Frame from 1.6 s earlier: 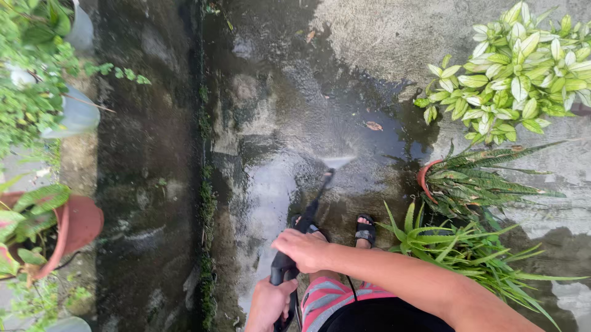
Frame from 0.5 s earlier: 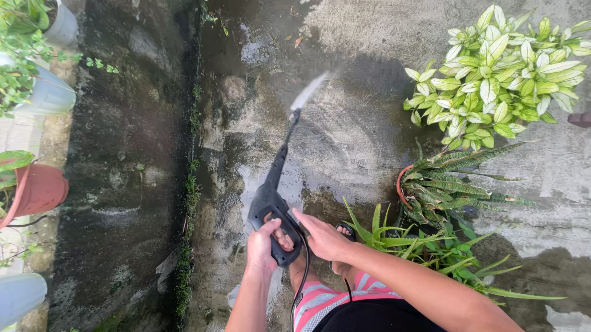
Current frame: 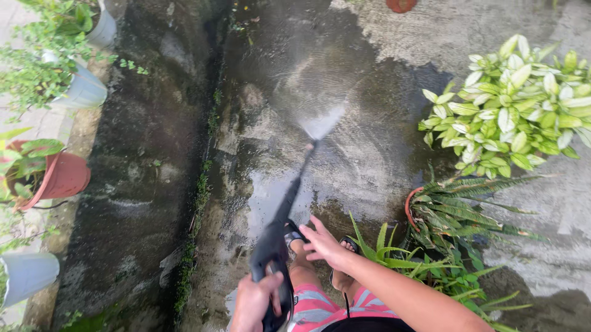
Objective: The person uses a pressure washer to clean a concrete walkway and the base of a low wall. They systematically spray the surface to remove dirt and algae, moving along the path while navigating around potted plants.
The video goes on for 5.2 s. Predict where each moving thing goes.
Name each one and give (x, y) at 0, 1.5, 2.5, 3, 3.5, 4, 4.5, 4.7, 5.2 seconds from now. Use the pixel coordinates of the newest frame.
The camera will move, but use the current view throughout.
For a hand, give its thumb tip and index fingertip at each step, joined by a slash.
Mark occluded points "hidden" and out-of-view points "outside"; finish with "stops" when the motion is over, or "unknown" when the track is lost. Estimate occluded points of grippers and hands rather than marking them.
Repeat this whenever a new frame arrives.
black pressure washer spray gun: (280, 224) (236, 157) (191, 61) (190, 37) (201, 112) (214, 35) (236, 19) (233, 53) (216, 88)
left hand: (277, 275)/(276, 280) (231, 208)/(223, 207) (188, 92)/(181, 95) (186, 70)/(179, 73) (199, 140)/(190, 138) (217, 56)/(211, 61) (240, 39)/(234, 44) (236, 69)/(229, 76) (215, 114)/(210, 119)
right hand: (303, 228)/(311, 219) (243, 143)/(228, 113) (222, 78)/(212, 54) (210, 63)/(198, 40) (224, 54)/(209, 40) (244, 30)/(227, 15) (249, 36)/(229, 29) (244, 73)/(228, 73) (230, 113)/(214, 112)

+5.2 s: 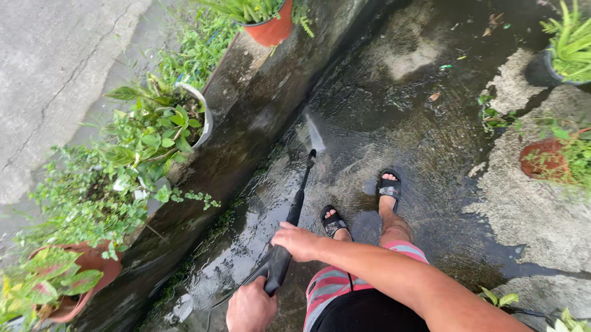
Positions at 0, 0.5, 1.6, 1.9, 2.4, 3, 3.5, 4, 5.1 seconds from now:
black pressure washer spray gun: (291, 225) (328, 185) (370, 180) (361, 217) (398, 225) (450, 134) (460, 104) (402, 207) outside
left hand: (273, 294)/(265, 287) (308, 234)/(299, 226) (357, 234)/(344, 235) (342, 279)/(331, 280) (398, 260)/(389, 266) (469, 172)/(464, 180) (486, 151)/(473, 159) (444, 251)/(431, 245) outside
right hand: (291, 253)/(276, 246) (323, 207)/(311, 198) (360, 199)/(356, 190) (353, 237)/(347, 229) (389, 232)/(386, 225) (441, 147)/(436, 141) (457, 128)/(449, 121) (410, 211)/(401, 215) outside

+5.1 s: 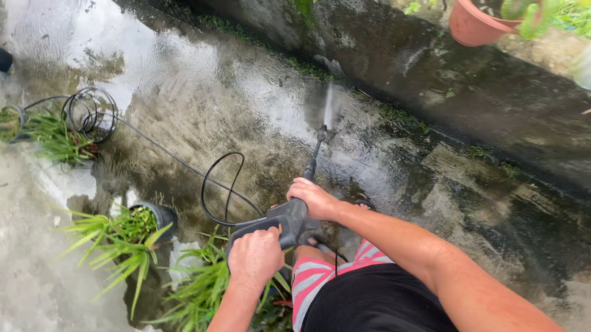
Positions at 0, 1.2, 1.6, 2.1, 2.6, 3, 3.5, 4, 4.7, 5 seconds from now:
black pressure washer spray gun: (297, 203) (336, 77) (354, 63) (356, 59) (396, 75) (439, 85) (396, 67) (408, 75) (404, 76) (414, 75)
left hand: (272, 246)/(272, 240) (297, 83)/(294, 78) (314, 59)/(310, 54) (315, 52)/(315, 45) (358, 63)/(358, 56) (399, 73)/(399, 65) (362, 57)/(361, 48) (372, 64)/(372, 56) (371, 65)/(371, 55) (375, 63)/(376, 54)
right hand: (295, 208)/(291, 200) (312, 92)/(319, 73) (326, 73)/(334, 58) (325, 68)/(335, 51) (363, 79)/(374, 66) (404, 89)/(417, 74) (363, 70)/(373, 57) (375, 78)/(387, 64) (372, 77)/(384, 65) (380, 77)/(392, 63)

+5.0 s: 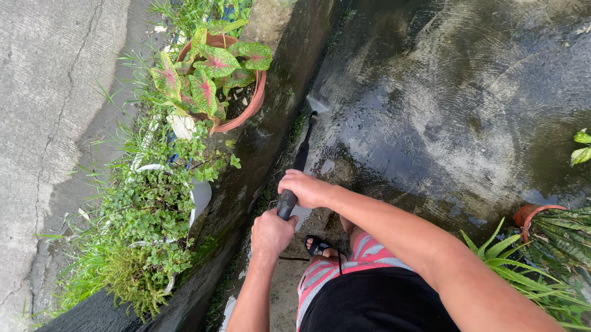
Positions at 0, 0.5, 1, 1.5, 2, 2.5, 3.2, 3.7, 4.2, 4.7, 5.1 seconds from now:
black pressure washer spray gun: (295, 173) (279, 205) (290, 184) (263, 270) outside outside outside outside outside outside outside
left hand: (297, 220)/(284, 215) (281, 248)/(268, 248) (291, 231)/(279, 228) (268, 325)/(256, 322) outside outside outside outside outside outside outside
right hand: (295, 199)/(283, 193) (283, 229)/(268, 223) (290, 210)/(277, 202) (269, 295)/(255, 293) outside outside outside outside outside outside outside

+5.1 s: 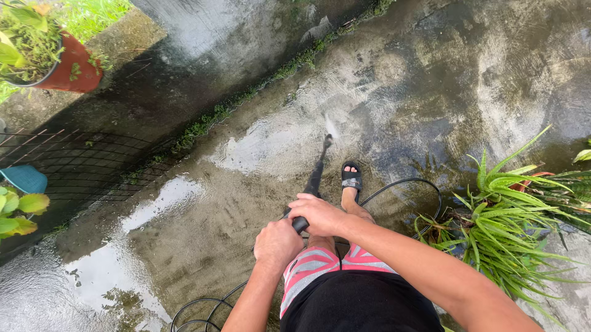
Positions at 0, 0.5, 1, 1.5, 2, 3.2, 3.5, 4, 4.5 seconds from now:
black pressure washer spray gun: (309, 192) (271, 164) (273, 139) (289, 117) (298, 127) (370, 161) (354, 183) (366, 174) (375, 180)
left hand: (293, 233)/(290, 232) (260, 203)/(257, 203) (257, 171)/(253, 173) (257, 148)/(254, 146) (263, 153)/(258, 149) (335, 196)/(325, 191) (318, 211)/(310, 205) (331, 203)/(322, 196) (344, 204)/(334, 198)
right hand: (306, 227)/(291, 219) (272, 198)/(259, 195) (269, 172)/(255, 169) (261, 142)/(261, 128) (273, 138)/(288, 120) (340, 178)/(353, 156) (325, 191)/(336, 177) (336, 185)/(349, 170) (347, 185)/(361, 172)

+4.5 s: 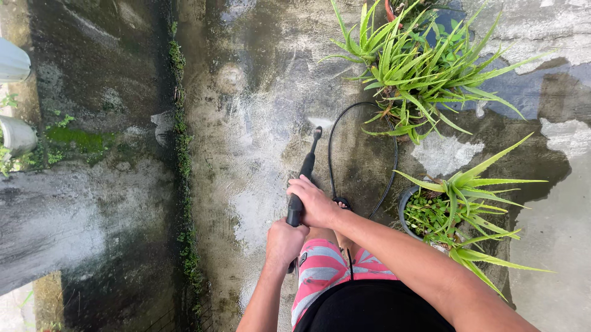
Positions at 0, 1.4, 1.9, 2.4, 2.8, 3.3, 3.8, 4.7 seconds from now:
black pressure washer spray gun: (303, 183) (337, 114) (355, 87) (356, 81) (357, 88) (345, 82) (335, 80) (318, 90)
left hand: (304, 228)/(297, 230) (340, 147)/(330, 151) (365, 106)/(357, 114) (370, 97)/(363, 107) (369, 106)/(364, 118) (356, 103)/(349, 113) (349, 105)/(340, 112) (328, 111)/(321, 117)
right hand: (294, 209)/(289, 191) (329, 133)/(326, 115) (350, 103)/(345, 81) (352, 99)/(345, 76) (350, 107)/(345, 84) (341, 101)/(334, 79) (334, 103)/(326, 80) (313, 109)/(307, 87)

